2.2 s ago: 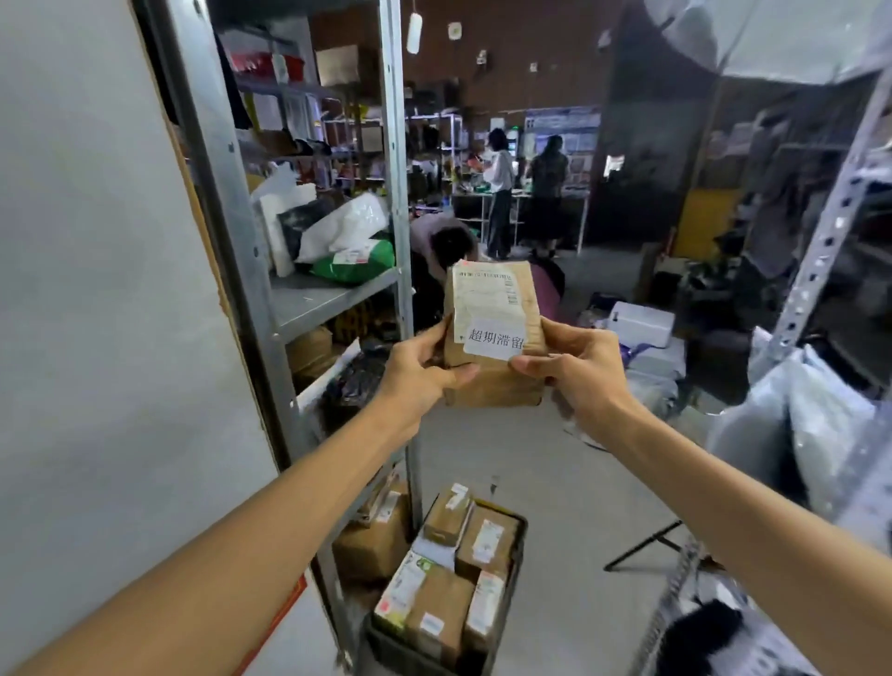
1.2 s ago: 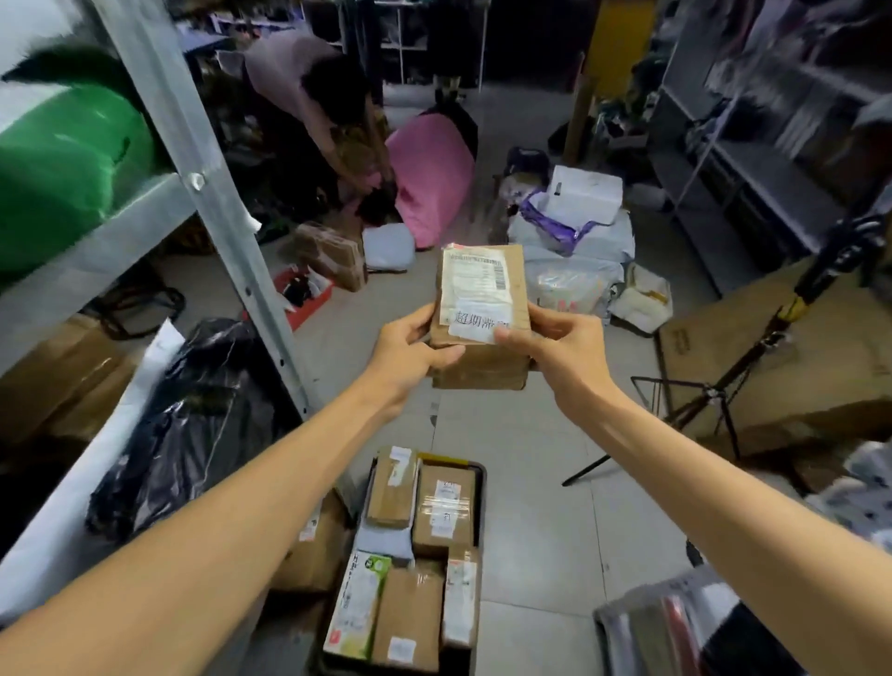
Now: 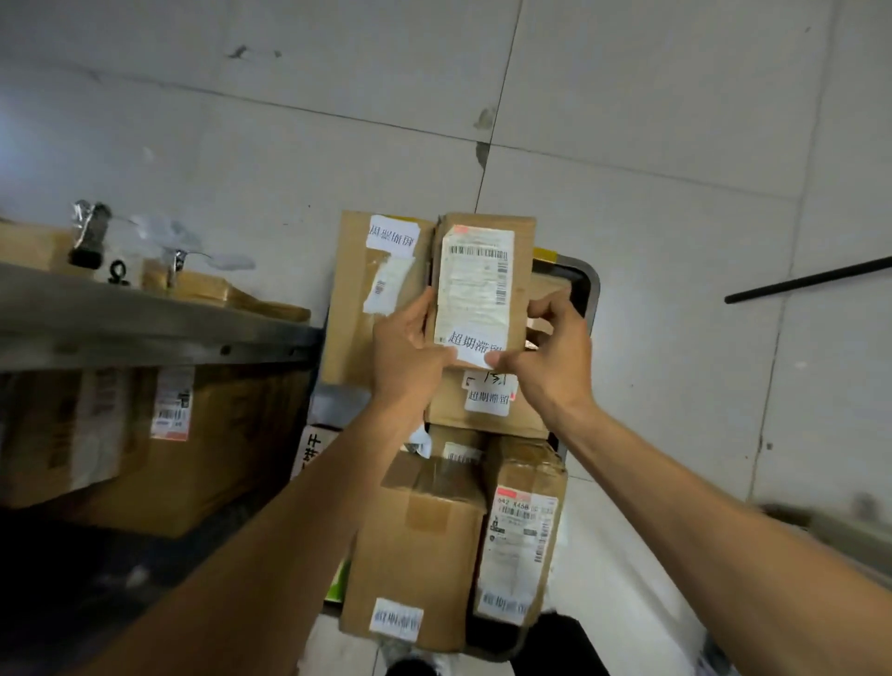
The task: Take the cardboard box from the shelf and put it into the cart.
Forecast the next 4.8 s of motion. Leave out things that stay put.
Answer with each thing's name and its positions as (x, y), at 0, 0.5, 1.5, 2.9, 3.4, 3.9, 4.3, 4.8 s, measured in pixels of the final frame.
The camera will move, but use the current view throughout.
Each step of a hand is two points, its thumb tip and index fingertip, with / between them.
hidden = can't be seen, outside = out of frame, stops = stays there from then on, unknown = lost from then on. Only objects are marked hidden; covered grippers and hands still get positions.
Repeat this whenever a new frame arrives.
small oblong cardboard box with white shipping label: (482, 290) (488, 303) (484, 352) stops
left hand: (451, 362)/(429, 295) (464, 370)/(449, 292) unknown

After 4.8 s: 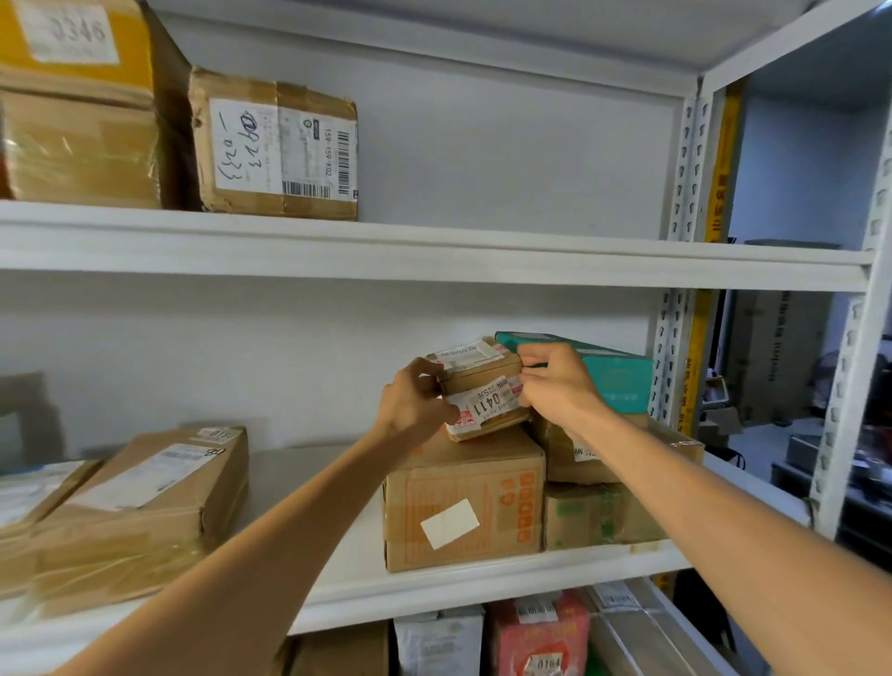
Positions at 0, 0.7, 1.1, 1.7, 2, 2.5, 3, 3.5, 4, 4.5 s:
small cardboard box with red-white tape and 0411 label: (478, 389) (464, 401) (465, 400) (473, 385) (491, 399) (614, 416) outside hidden hidden hidden
left hand: (452, 419)/(448, 374) (426, 407)/(420, 365) (449, 391)/(419, 364) (437, 429)/(433, 381) (447, 451)/(442, 401) (566, 482)/(561, 376) outside unknown
right hand: (519, 395)/(517, 345) (483, 394)/(503, 364) (469, 371)/(482, 390) (480, 435)/(498, 368) (492, 454)/(508, 392) (612, 503)/(636, 402) unknown

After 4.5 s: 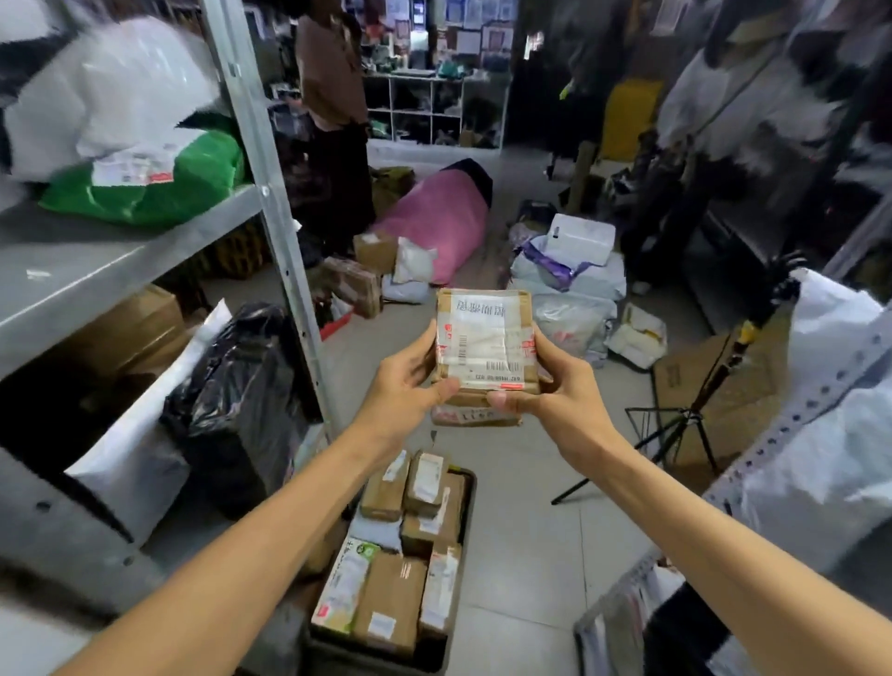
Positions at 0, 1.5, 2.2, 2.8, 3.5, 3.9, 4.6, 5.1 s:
small cardboard box with red-white tape and 0411 label: (485, 354) (472, 474) (463, 478) (462, 483) (462, 483) (462, 483) hidden hidden
left hand: (456, 386)/(439, 321) (460, 485)/(464, 455) (463, 480)/(457, 463) (446, 430)/(446, 423) (394, 345)/(384, 337) (273, 429)/(257, 415) unknown
right hand: (490, 404)/(507, 328) (473, 488)/(481, 463) (464, 495)/(471, 480) (470, 453)/(475, 443) (465, 358)/(464, 341) (409, 400)/(394, 369) unknown

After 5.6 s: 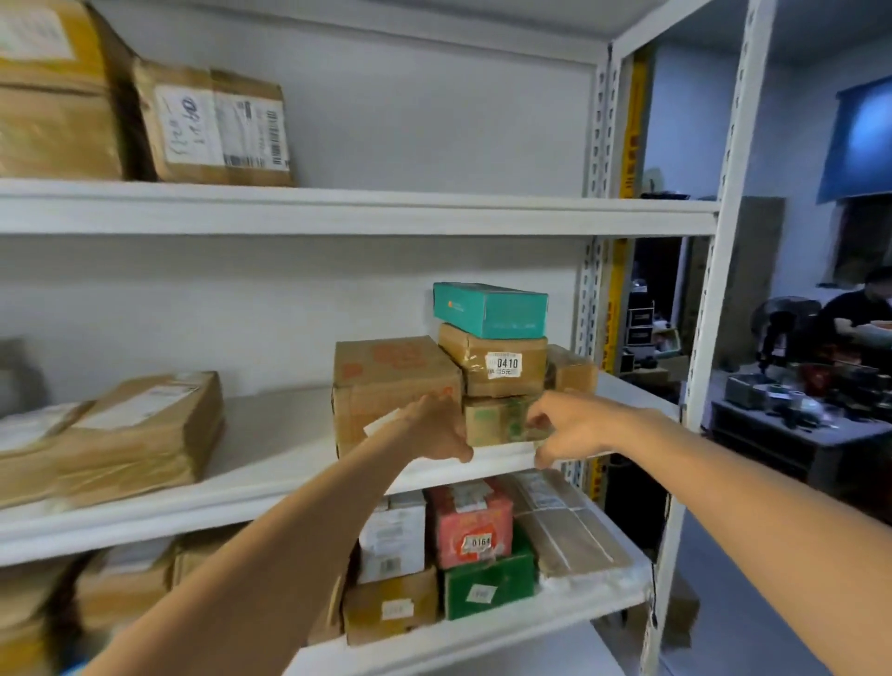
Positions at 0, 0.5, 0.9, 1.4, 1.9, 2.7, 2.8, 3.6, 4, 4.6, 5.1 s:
large cardboard box with orange print: (394, 390) (394, 390) (386, 393) (324, 403) (323, 406) (328, 405) (324, 397) (331, 395) (329, 406) (288, 390) (285, 395)
left hand: (467, 454)/(462, 436) (331, 443)/(322, 432) (335, 421)/(340, 374) (266, 415)/(272, 385) (283, 391)/(278, 397) (268, 405)/(255, 402) (262, 402)/(242, 383) (269, 445)/(246, 405) (263, 413)/(243, 389) (204, 418)/(229, 405) (118, 389)/(204, 385)
right hand: (531, 462)/(524, 418) (445, 405)/(458, 376) (424, 392)/(447, 381) (376, 389)/(390, 392) (349, 384)/(375, 377) (371, 416)/(391, 363) (364, 396)/(400, 363) (379, 428)/(415, 363) (377, 415)/(401, 351) (315, 418)/(342, 320) (378, 335)/(371, 347)

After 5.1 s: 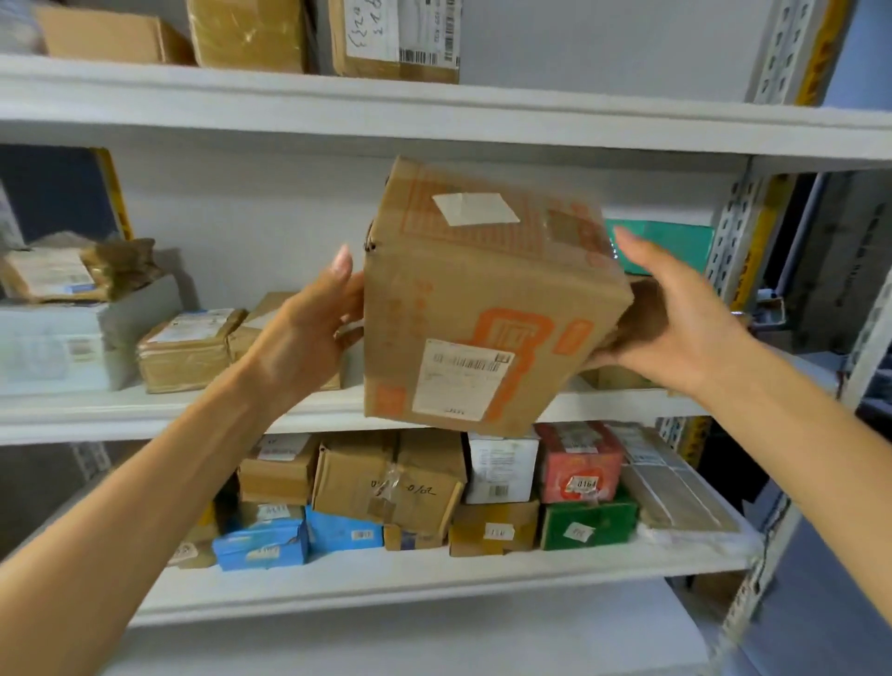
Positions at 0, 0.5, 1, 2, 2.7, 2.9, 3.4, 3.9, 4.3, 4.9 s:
large cardboard box with orange print: (485, 300) (485, 346) (461, 312) (410, 325) (410, 325) (410, 325) (410, 325) (410, 325) (410, 325) hidden
teal cardboard box: (666, 245) (666, 245) (666, 245) (666, 245) (666, 245) (658, 237) (674, 220) (671, 243) (702, 275) outside
left hand: (368, 268)/(411, 282) (371, 223)/(403, 290) (392, 335)/(371, 262) (392, 309)/(389, 277) (628, 270)/(600, 244) (634, 252)/(601, 226) (657, 246)/(628, 225) (653, 313)/(623, 255) (688, 358)/(649, 290) outside
right hand: (603, 238)/(562, 261) (569, 209)/(553, 250) (499, 350)/(524, 262) (455, 350)/(485, 280) (691, 278)/(729, 243) (688, 244)/(707, 220) (673, 246)/(698, 234) (674, 315)/(693, 262) (701, 364)/(726, 287) outside

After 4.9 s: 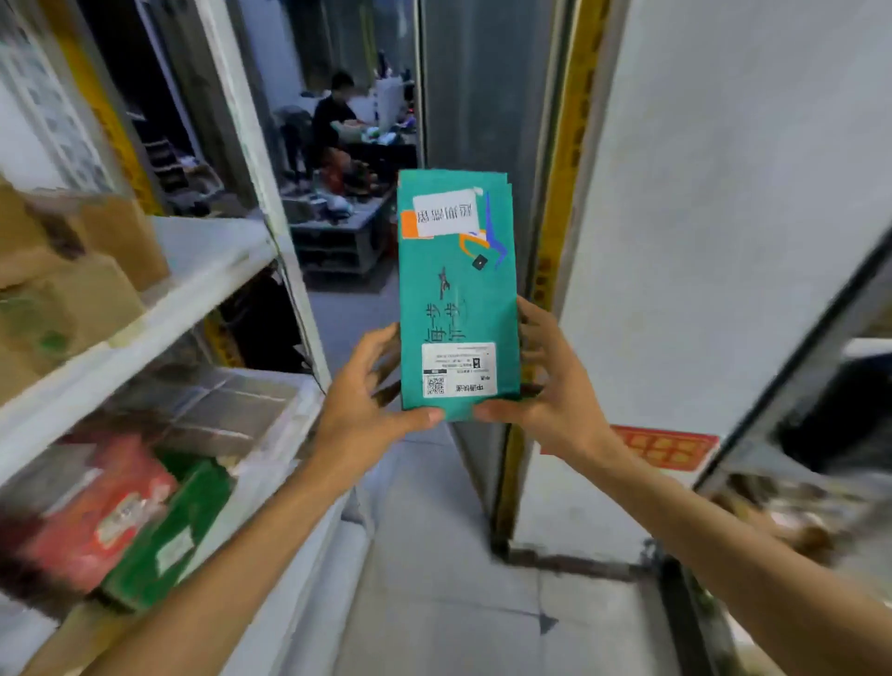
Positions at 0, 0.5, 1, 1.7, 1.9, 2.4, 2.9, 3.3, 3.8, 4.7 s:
teal cardboard box: (459, 294) (887, 591) outside outside outside (811, 588) (792, 588) (805, 583) (794, 586) (794, 586)
left hand: (440, 425)/(412, 335) outside/(792, 584) outside/(889, 652) (877, 607)/outside (851, 597)/(868, 576) (777, 573)/(786, 562) (760, 574)/(773, 564) (776, 575)/(795, 565) outside (670, 357)/(658, 324)
right hand: (468, 407)/(508, 300) outside outside outside (887, 625)/outside (791, 596)/(814, 608) (767, 593)/(793, 606) (792, 600)/(822, 616) outside (764, 352)/(738, 306)

